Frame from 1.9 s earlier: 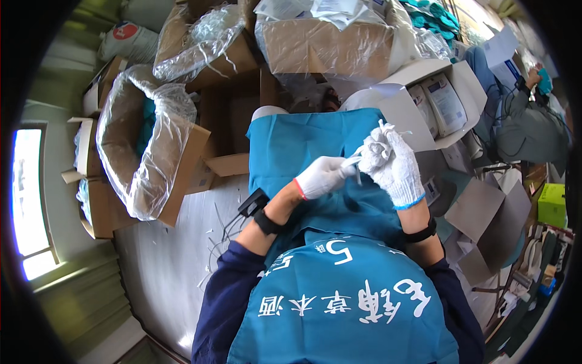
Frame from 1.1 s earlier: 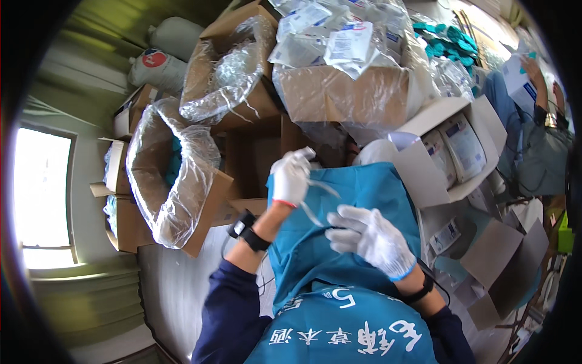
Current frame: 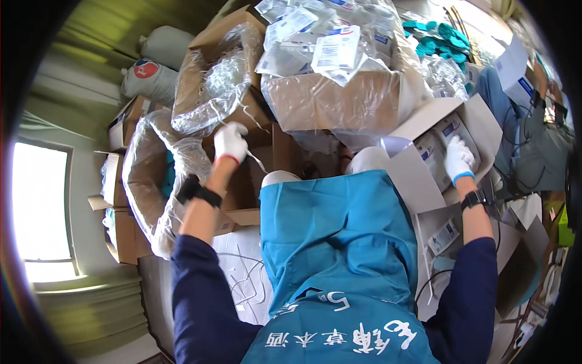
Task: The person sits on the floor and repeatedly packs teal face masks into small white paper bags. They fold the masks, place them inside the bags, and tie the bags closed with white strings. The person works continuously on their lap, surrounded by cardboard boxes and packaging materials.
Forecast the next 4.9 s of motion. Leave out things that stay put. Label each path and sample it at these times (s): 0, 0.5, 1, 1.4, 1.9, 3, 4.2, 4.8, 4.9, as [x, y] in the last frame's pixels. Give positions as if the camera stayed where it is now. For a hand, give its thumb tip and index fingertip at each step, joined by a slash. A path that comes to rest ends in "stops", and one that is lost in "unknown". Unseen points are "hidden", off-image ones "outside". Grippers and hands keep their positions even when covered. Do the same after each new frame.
bundle of white strings: [232, 133] [196, 82] [224, 76] [224, 76] [224, 76] hidden hidden hidden hidden
white printed mask bags: [457, 138] [460, 135] [467, 135] [469, 135] [468, 156] [324, 209] [315, 257] [298, 251] [300, 252]
left hand: [237, 137]/[244, 129] [193, 86]/[196, 83] [211, 110]/[211, 109] [218, 111]/[222, 99] [208, 100]/[202, 78] [328, 213]/[330, 200] [330, 241]/[331, 238] [338, 292]/[343, 291] [339, 302]/[343, 302]
right hand: [455, 151]/[458, 142] [467, 143]/[470, 147] [477, 143]/[478, 147] [484, 140]/[484, 145] [482, 154]/[481, 158] [320, 247]/[325, 245] [342, 233]/[346, 230] [327, 227]/[337, 225] [329, 227]/[339, 224]

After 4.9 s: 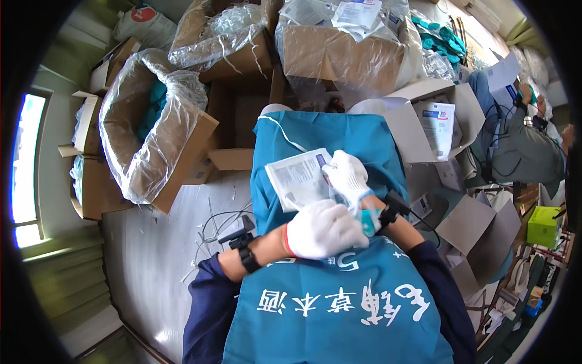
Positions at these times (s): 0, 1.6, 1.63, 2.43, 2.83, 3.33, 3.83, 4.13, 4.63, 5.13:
white printed mask bags: [302, 180] [338, 188] [339, 187] [313, 180] [354, 179] [346, 150] [344, 165] [340, 166] [340, 162] [341, 169]
left hand: [349, 229]/[356, 227] [346, 168]/[347, 141] [350, 165]/[351, 141] [355, 191]/[357, 188] [318, 163]/[309, 178] [284, 139]/[302, 156] [320, 152]/[319, 143] [308, 147]/[300, 143] [309, 130]/[311, 127] [320, 154]/[322, 143]
right hand: [325, 166]/[334, 164] [365, 152]/[363, 144] [358, 157]/[354, 150] [344, 140]/[346, 145] [362, 134]/[355, 138] [359, 182]/[357, 156] [369, 187]/[362, 168] [369, 180]/[363, 162] [371, 182]/[369, 169] [370, 183]/[366, 170]

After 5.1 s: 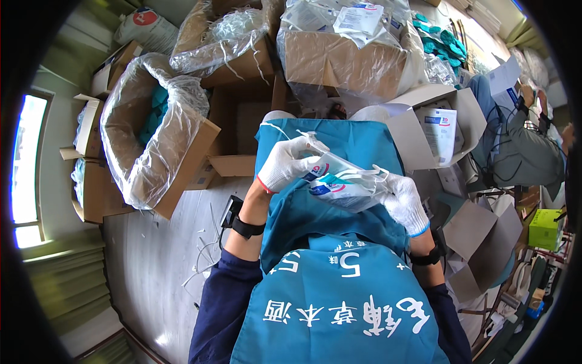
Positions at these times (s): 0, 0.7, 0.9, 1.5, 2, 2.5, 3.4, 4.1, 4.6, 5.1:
white printed mask bags: [344, 180] [348, 174] [342, 178] [380, 163] [395, 136] outside [383, 17] [383, 17] [383, 17] hidden
teal face mask: hidden [268, 153] [286, 192] [264, 186] [286, 196] [305, 188] [324, 152] [351, 117] [337, 138] [293, 144]
teal face mask: hidden hidden hidden [298, 151] [311, 171] [334, 169] [380, 110] [365, 113] [343, 135] [297, 141]
left hand: [323, 164]/[325, 152] [252, 163]/[263, 152] [303, 163]/[304, 154] [249, 150]/[257, 141] [274, 147]/[289, 150] [304, 149]/[312, 154] [280, 121]/[308, 118] [343, 129]/[340, 121] [352, 135]/[358, 138] [306, 145]/[311, 152]
right hand: [372, 191]/[368, 178] [377, 189]/[380, 178] [373, 191]/[375, 179] [412, 181]/[415, 166] [426, 149]/[426, 145] [408, 2]/[399, 4] [397, 133]/[390, 123] [359, 143]/[354, 138] [379, 121]/[383, 127] [332, 74]/[323, 76]

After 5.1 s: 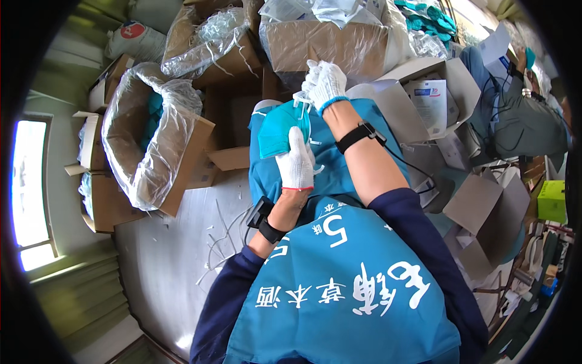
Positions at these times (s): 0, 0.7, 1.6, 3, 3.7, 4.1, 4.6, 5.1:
teal face mask: [282, 129] [322, 119] [295, 129] [141, 117] hidden hidden hidden hidden
teal face mask: [286, 126] [338, 110] [298, 127] [145, 112] hidden hidden hidden hidden
loose white string: [260, 114] [260, 114] [260, 114] [260, 114] [280, 108] [280, 112] [283, 114] [288, 107]
bundle of white strings: hidden hidden [322, 152] [323, 139] [347, 126] [347, 127] [348, 127] [352, 127]
left hand: [292, 127]/[298, 134] [310, 133]/[341, 156] [306, 128]/[306, 130] [139, 123]/[140, 124] [332, 145]/[335, 119] [324, 126]/[336, 129] [340, 140]/[344, 136] [336, 138]/[342, 150]
right hand: [314, 58]/[305, 61] [337, 124]/[331, 121] [323, 123]/[318, 132] [318, 127]/[320, 137] [359, 94]/[360, 105] [357, 100]/[360, 109] [356, 103]/[353, 112] [367, 95]/[360, 104]

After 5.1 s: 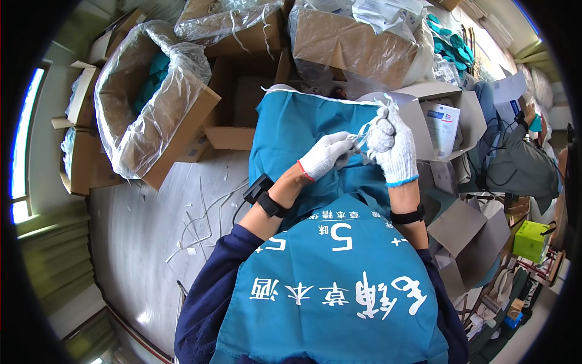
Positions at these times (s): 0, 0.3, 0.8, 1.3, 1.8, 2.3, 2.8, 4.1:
loose white string: [323, 97] [333, 98] [356, 113] [344, 109] [347, 112] [340, 118] [336, 118] [350, 123]
bundle of white strings: [371, 133] [376, 141] [370, 135] [352, 129] [363, 133] [337, 148] [337, 152] [381, 165]
left hand: [352, 140]/[355, 153] [359, 151]/[354, 169] [346, 141]/[352, 159] [329, 128]/[330, 148] [351, 162]/[339, 182] [330, 162]/[318, 180] [338, 167]/[334, 167] [355, 142]/[362, 149]
right hand: [393, 105]/[385, 113] [404, 109]/[405, 117] [387, 110]/[380, 117] [352, 128]/[348, 134] [360, 122]/[356, 128] [336, 156]/[331, 159] [336, 153]/[334, 160] [405, 130]/[411, 159]

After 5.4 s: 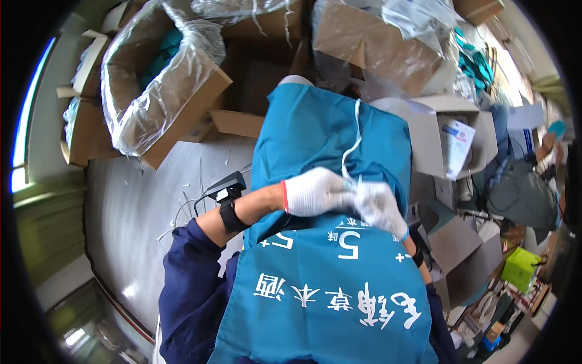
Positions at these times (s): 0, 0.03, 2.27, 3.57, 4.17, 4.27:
loose white string: [356, 141] [350, 142] [383, 162] hidden hidden hidden
bundle of white strings: [362, 196] [357, 200] [410, 172] outside outside outside
left hand: [356, 198]/[346, 202] [352, 205]/[344, 207] [360, 164]/[358, 163] outside [307, 56]/[301, 26] [313, 68]/[306, 42]
right hand: [353, 196]/[351, 197] [350, 206]/[347, 205] [432, 160]/[425, 166] [402, 164]/[384, 164] [469, 149]/[473, 145] [466, 147]/[481, 147]

